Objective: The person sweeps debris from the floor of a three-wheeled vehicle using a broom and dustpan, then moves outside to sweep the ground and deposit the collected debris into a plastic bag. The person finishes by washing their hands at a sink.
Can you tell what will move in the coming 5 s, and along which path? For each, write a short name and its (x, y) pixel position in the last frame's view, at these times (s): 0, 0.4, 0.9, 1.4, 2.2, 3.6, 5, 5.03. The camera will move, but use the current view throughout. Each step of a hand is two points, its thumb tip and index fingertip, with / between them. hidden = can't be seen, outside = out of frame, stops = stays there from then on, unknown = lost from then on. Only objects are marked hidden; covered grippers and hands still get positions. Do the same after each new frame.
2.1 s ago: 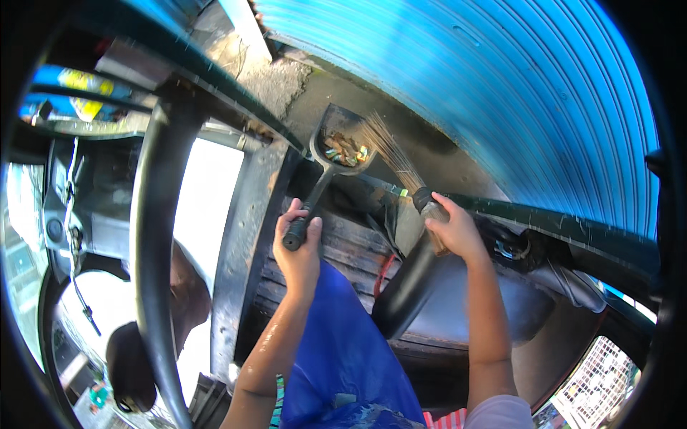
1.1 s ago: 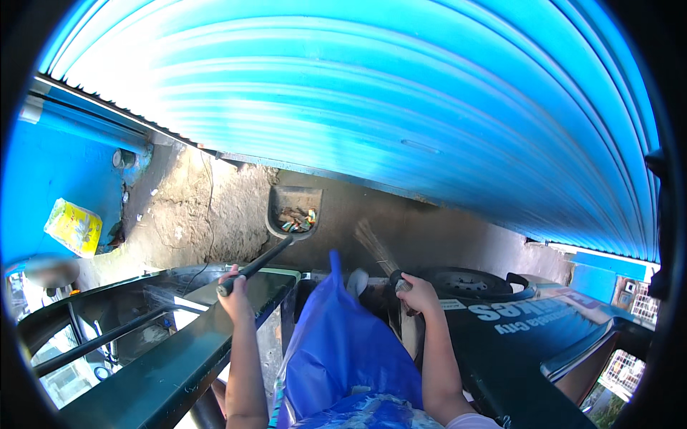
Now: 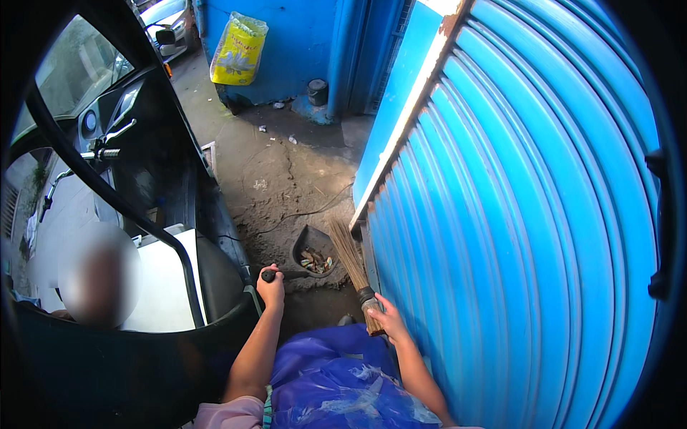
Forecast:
black long-handled dustpan: (312, 255) (303, 218) (269, 162) (272, 167) (257, 170) (250, 180) (235, 152) (232, 148)
brown stick broom: (356, 273) (340, 214) (329, 177) (297, 202) (278, 162) (292, 188) (237, 139) (231, 136)
left hand: (279, 273)/(277, 269) (264, 243)/(261, 237) (248, 181)/(247, 178) (266, 174)/(263, 173) (243, 184)/(241, 184) (240, 201)/(237, 200) (226, 183)/(223, 185) (224, 181)/(221, 183)
right hand: (367, 311)/(373, 294) (350, 246)/(358, 230) (330, 191)/(343, 188) (301, 218)/(311, 214) (289, 180)/(290, 168) (301, 206)/(304, 199) (277, 126)/(265, 127) (272, 119)/(258, 120)

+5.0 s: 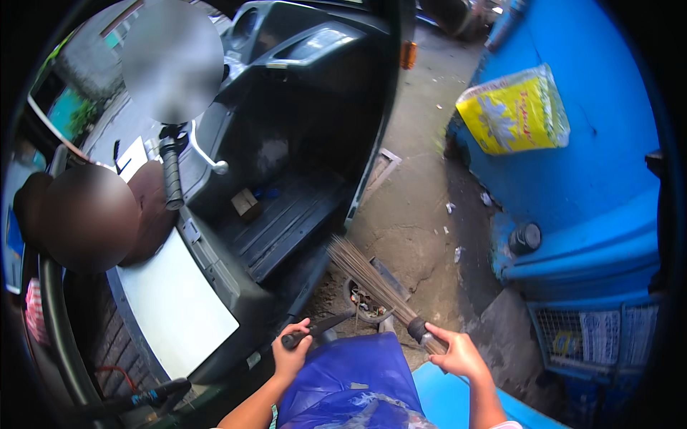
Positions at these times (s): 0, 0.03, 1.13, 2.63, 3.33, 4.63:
black long-handled dustpan: (367, 302) (368, 301) (313, 282) (331, 314) (317, 326) (322, 394)
brown stick broom: (386, 295) (384, 288) (306, 190) (390, 324) (383, 325) (327, 375)
left hand: (311, 337)/(308, 331) (308, 342)/(305, 336) (312, 326)/(306, 329) (323, 405)/(316, 403) (327, 428)/(320, 427) (366, 426)/(361, 428)
right hand: (427, 358)/(424, 327) (434, 351)/(428, 317) (368, 200)/(347, 184) (420, 334)/(410, 319) (403, 330)/(391, 317) (357, 357)/(340, 355)

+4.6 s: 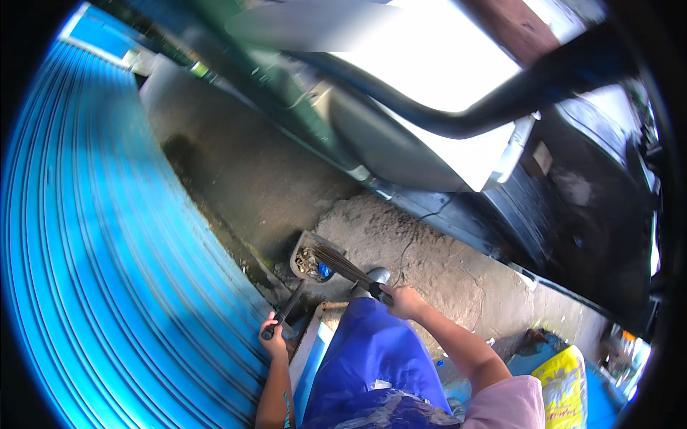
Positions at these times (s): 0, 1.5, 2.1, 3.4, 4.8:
black long-handled dustpan: (312, 264) (462, 298) (485, 358) (509, 344) (513, 340)
brown stick broom: (352, 273) (467, 307) (423, 401) (455, 375) (498, 349)
left hand: (280, 327)/(275, 323) (439, 281)/(446, 276) (493, 332)/(495, 333) (528, 320)/(530, 322) (524, 317)/(528, 316)
right hand: (391, 310)/(383, 286) (451, 322)/(452, 317) (412, 393)/(406, 397) (452, 364)/(446, 371) (477, 360)/(477, 358)

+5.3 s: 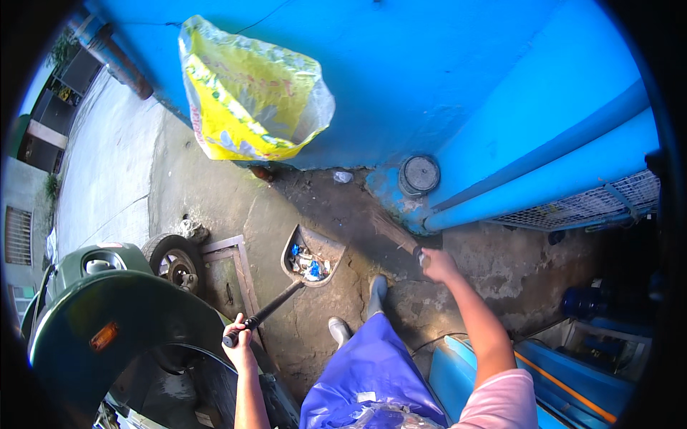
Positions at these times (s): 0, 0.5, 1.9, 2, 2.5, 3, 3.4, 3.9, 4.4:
black long-handled dustpan: (310, 261) (333, 229) (346, 220) (352, 217) (397, 212) (435, 91) (148, 36) (155, 80) (63, 179)
brown stick broom: (403, 239) (371, 180) (419, 204) (426, 195) stops
yellow plastic bag: (255, 97) (255, 97) (255, 97) (255, 97) (255, 97) (236, 99) (222, 122) (211, 150) (240, 152)
left hand: (246, 330)/(241, 326) (300, 250)/(296, 247) (288, 279)/(281, 274) (291, 284)/(287, 276) (396, 299)/(392, 257) (266, 124)/(251, 129) (236, 123)/(237, 133) (248, 108)/(246, 120) (263, 107)/(257, 117)
right hand: (425, 270)/(423, 250) (391, 201)/(386, 191) (443, 192)/(440, 188) (436, 204)/(426, 192) (385, 264)/(389, 249) unknown

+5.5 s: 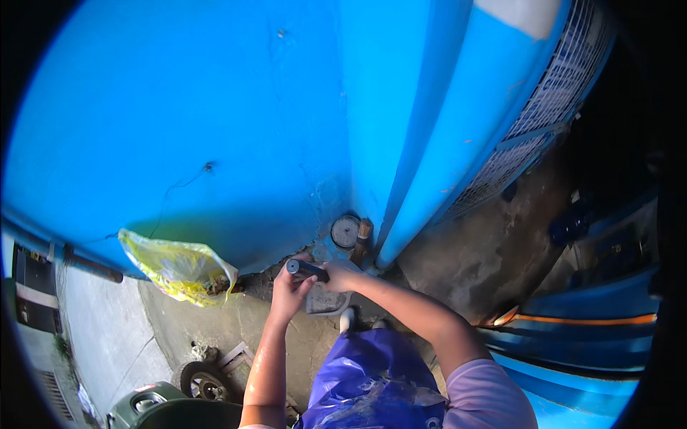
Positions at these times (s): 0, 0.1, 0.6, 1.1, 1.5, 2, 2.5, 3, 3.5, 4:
black long-handled dustpan: (325, 294) (323, 289) (297, 277) (302, 268) (302, 268) (302, 268) hidden hidden hidden hidden
brown stick broom: (361, 242) (361, 242) (356, 257) (316, 262) (314, 252) (314, 252) hidden hidden hidden hidden
left hand: (312, 277)/(304, 259) (309, 275)/(304, 264) (280, 266)/(272, 267) (271, 260)/(268, 265) (301, 266)/(297, 261) (426, 301)/(431, 299) (534, 231)/(540, 229) (566, 188)/(568, 189) (611, 218)/(612, 223) (625, 247)/(625, 251)
right hand: (328, 284)/(321, 276) (337, 275)/(328, 264) (363, 233)/(361, 226) (312, 242)/(309, 238) (342, 280)/(341, 264) (467, 298)/(473, 290) (551, 252)/(553, 245) (587, 222)/(587, 219) (610, 243)/(610, 244) (624, 269)/(623, 272)

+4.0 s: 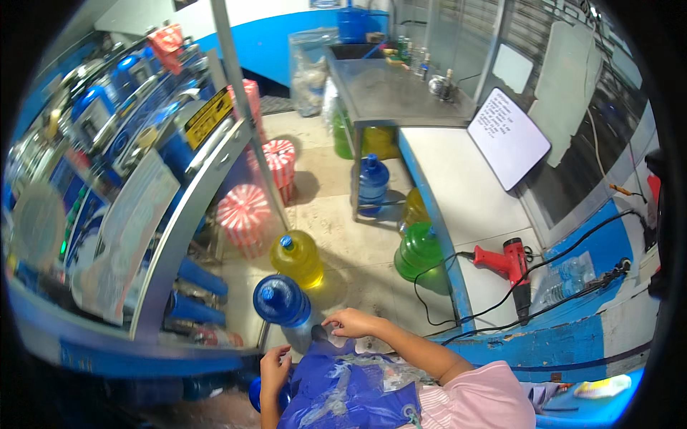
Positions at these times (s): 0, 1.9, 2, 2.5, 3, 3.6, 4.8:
blue tap handle: hidden (355, 10) (355, 10) (367, 13) stops
left hand: (290, 359)/(288, 349) (315, 64)/(318, 64) (315, 62)/(319, 61) (322, 45)/(326, 45) (358, 48)/(361, 49) (367, 59)/(369, 59) (374, 53)/(378, 51)
right hand: (334, 335)/(323, 324) (346, 44)/(352, 39) (348, 38)/(355, 34) (371, 16)/(376, 13) (384, 26)/(383, 28) (373, 51)/(372, 55) (375, 50)/(376, 50)

